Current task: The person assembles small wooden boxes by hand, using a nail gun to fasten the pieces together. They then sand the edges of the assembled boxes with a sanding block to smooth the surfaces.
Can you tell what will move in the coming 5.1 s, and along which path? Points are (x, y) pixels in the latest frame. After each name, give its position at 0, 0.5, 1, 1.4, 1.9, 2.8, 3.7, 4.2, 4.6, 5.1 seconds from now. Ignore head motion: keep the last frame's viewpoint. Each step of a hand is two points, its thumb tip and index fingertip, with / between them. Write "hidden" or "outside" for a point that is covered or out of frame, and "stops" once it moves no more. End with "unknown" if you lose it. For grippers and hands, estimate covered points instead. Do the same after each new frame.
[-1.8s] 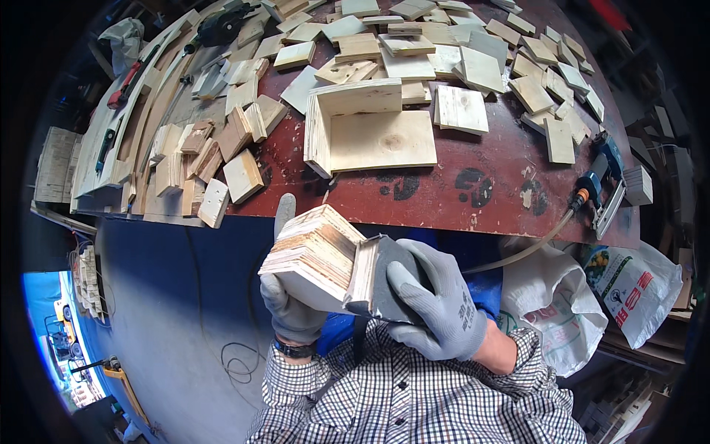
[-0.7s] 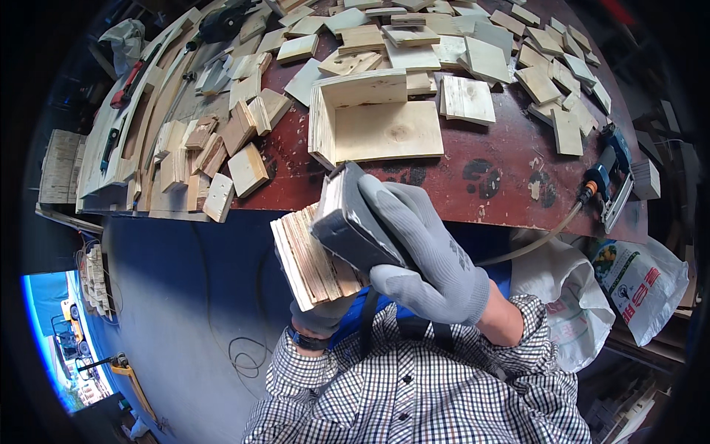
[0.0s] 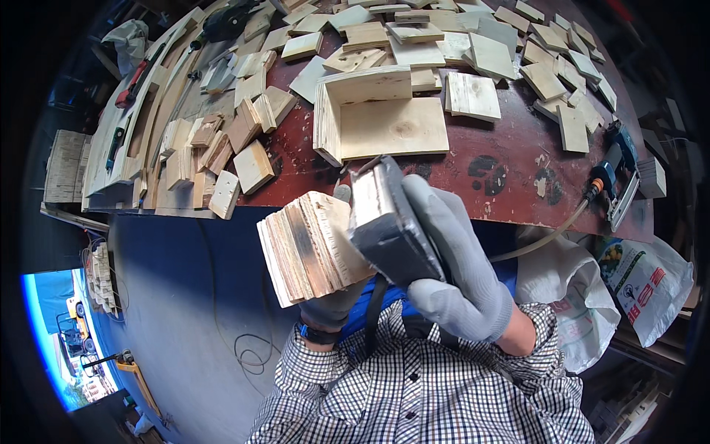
layered plywood block: (312, 249) (296, 243) (323, 226) (330, 231) (326, 225) (363, 233) (355, 271) (360, 278) (340, 255) (355, 252)
dark gray sanding block: (390, 222) (360, 265) (370, 267) (389, 237) (387, 212) (427, 186) (394, 221) (392, 225) (394, 221) (433, 197)
left hand: (340, 259)/(338, 213) (329, 254)/(317, 217) (264, 235)/(298, 191) (282, 246)/(305, 191) (381, 245)/(285, 187) (381, 246)/(313, 192) (390, 282)/(322, 215) (400, 294)/(341, 229) (376, 315)/(384, 313) (384, 299)/(361, 301)
right hand: (417, 295)/(412, 186) (396, 314)/(362, 229) (377, 312)/(357, 267) (398, 281)/(392, 224) (398, 265)/(381, 194) (435, 236)/(439, 158) (408, 276)/(410, 190) (402, 280)/(406, 198) (407, 283)/(406, 198) (429, 231)/(450, 162)

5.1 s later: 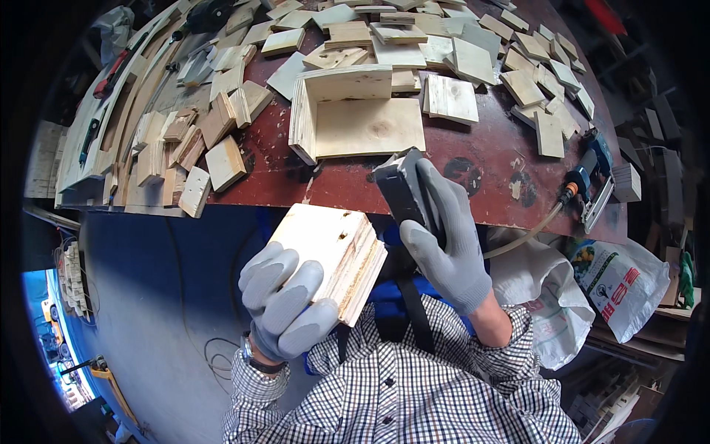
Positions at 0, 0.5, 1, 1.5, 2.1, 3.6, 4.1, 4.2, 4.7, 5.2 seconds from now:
layered plywood block: (328, 253) (333, 266) (272, 237) (318, 254) (310, 272) (311, 261) (326, 265) (325, 268) (326, 263) (307, 253)
dark gray sanding block: (407, 198) (393, 240) (421, 267) (409, 205) (344, 199) (364, 214) (377, 206) (407, 178) (391, 198) (346, 255)
left hand: (358, 300)/(336, 303) (360, 318)/(257, 215) (310, 288)/(216, 214) (295, 306)/(317, 236) (271, 283)/(317, 231) (319, 306)/(284, 217) (340, 320)/(275, 217) (342, 323)/(277, 219) (348, 309)/(275, 218) (364, 295)/(301, 222)
right hand: (403, 231)/(425, 163) (403, 264)/(392, 203) (430, 302)/(427, 221) (411, 284)/(425, 157) (365, 253)/(369, 161) (387, 261)/(381, 170) (395, 253)/(378, 183) (409, 224)/(409, 155) (403, 251)/(397, 169) (373, 306)/(345, 227)

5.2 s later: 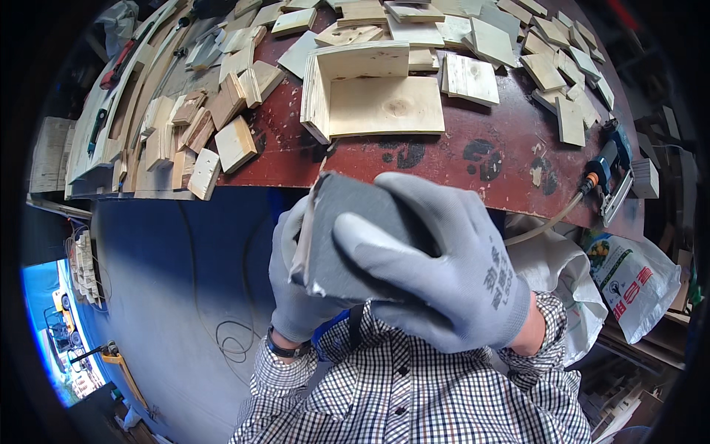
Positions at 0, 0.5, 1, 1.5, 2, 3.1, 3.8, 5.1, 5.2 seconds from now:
layered plywood block: (320, 234) (301, 224) (305, 236) (287, 231) (260, 228) (293, 236) (320, 222) (299, 265) (303, 274)
dark gray sanding block: (361, 236) (359, 246) (383, 235) (358, 217) (317, 202) (324, 178) (382, 154) (352, 210) (370, 246)
left hand: (378, 279)/(313, 202) (374, 285)/(306, 201) (337, 293)/(293, 197) (279, 275)/(298, 205) (254, 257)/(297, 199) (242, 224)/(300, 184) (253, 232)/(314, 194) (266, 245)/(350, 224) (247, 270)/(324, 219)
right hand: (388, 291)/(360, 205) (384, 301)/(354, 222) (404, 305)/(388, 210) (370, 290)/(376, 192) (332, 286)/(333, 177) (342, 244)/(333, 156) (390, 197)/(387, 128) (383, 264)/(378, 169) (399, 302)/(382, 197)

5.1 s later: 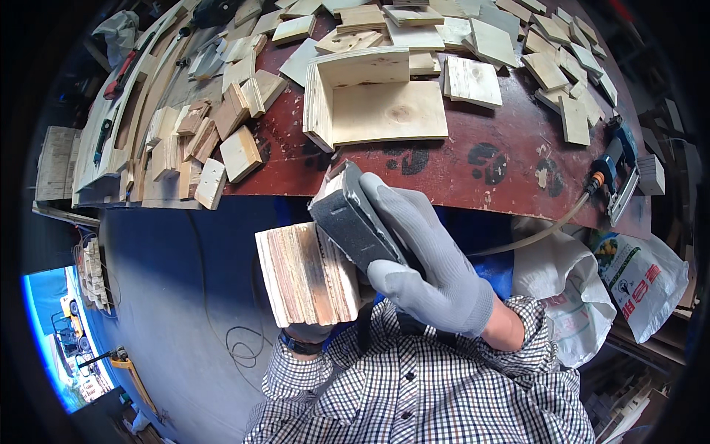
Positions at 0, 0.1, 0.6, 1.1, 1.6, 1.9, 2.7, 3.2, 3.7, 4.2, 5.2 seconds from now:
layered plywood block: (307, 274) (311, 283) (335, 245) (341, 254) (332, 256) (325, 275) (323, 238) (316, 232) (306, 270) (295, 237) (297, 224)
dark gray sanding block: (357, 222) (375, 256) (386, 229) (404, 196) (379, 232) (359, 238) (373, 222) (367, 270) (365, 227) (480, 136) (507, 155)
left hand: (274, 255)/(356, 233) (255, 280)/(331, 228) (370, 282)/(345, 252) (367, 289)/(325, 265) (373, 275)/(308, 227) (373, 273)/(310, 224) (366, 278)/(333, 253) (367, 279)/(296, 251) (330, 323)/(264, 230) (226, 272)/(263, 217) (240, 241)/(291, 203)
right hand: (388, 274)/(382, 179) (404, 312)/(387, 208) (401, 285)/(406, 195) (408, 247)/(418, 166) (380, 281)/(401, 199) (375, 284)/(384, 199) (392, 278)/(393, 189) (369, 316)/(370, 238) (391, 299)/(380, 196) (482, 177)/(494, 121) (410, 266)/(426, 181)

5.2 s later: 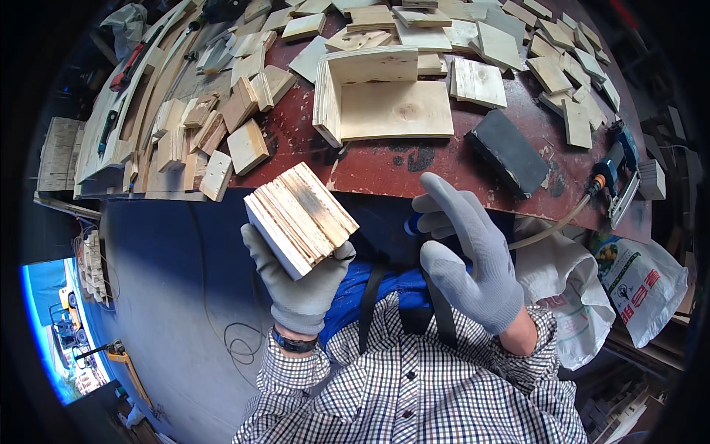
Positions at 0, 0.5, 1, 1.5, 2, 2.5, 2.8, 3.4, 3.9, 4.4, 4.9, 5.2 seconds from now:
layered plywood block: (301, 219) (388, 237) (381, 222) (345, 219) (386, 175) (362, 217) (349, 240) (314, 222) (357, 181) (344, 246) (328, 231) (327, 230)
dark gray sanding block: (508, 153) (508, 153) (508, 153) (497, 152) (373, 229) (357, 221) (436, 143) (378, 214) (355, 228) (378, 190) (396, 230) (395, 225)
left hand: (243, 234)/(295, 198) (404, 307)/(314, 204) (420, 279)/(353, 209) (377, 258)/(302, 199) (398, 260)/(324, 195) (381, 261)/(322, 210) (380, 270)/(304, 221) (372, 254)/(304, 205) (370, 251)/(322, 211) (357, 262)/(336, 210) (306, 240)/(329, 218) (306, 239)/(329, 214)
right hand: (413, 260)/(430, 177) (465, 193)/(402, 168) (461, 196)/(419, 163) (500, 180)/(513, 131) (403, 302)/(402, 213) (390, 281)/(371, 209) (436, 189)/(454, 125) (405, 277)/(387, 212) (388, 274)/(352, 236) (405, 241)/(388, 194) (409, 289)/(410, 221) (418, 280)/(419, 208)

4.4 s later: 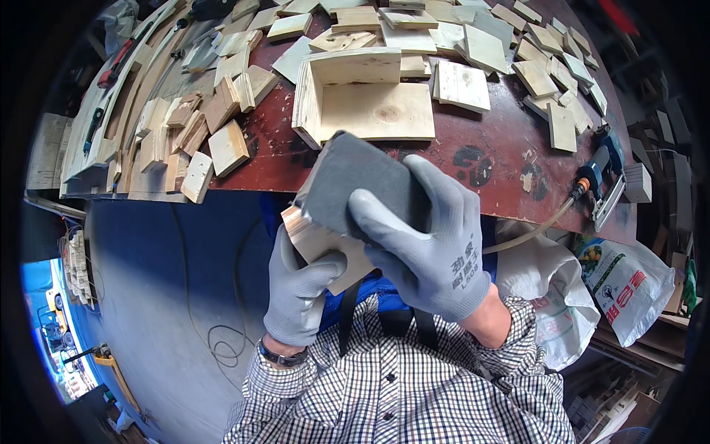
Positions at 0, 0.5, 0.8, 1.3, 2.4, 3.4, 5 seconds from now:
layered plywood block: (325, 246) (309, 231) (308, 230) (285, 221) (305, 208) (305, 258) (326, 262)
dark gray sanding block: (361, 191) (378, 231) (376, 227) (399, 267) (338, 262) (371, 251) (392, 252)
left hand: (338, 264)/(318, 210) (286, 241)/(310, 218) (287, 239)/(311, 214) (243, 232)/(284, 205) (262, 250)/(310, 204) (235, 259)/(301, 211) (311, 305)/(310, 295)
right hand: (387, 243)/(370, 195) (391, 291)/(392, 222) (399, 282)/(401, 210) (417, 314)/(411, 246) (373, 267)/(363, 225) (394, 301)/(385, 209) (403, 326)/(409, 249)

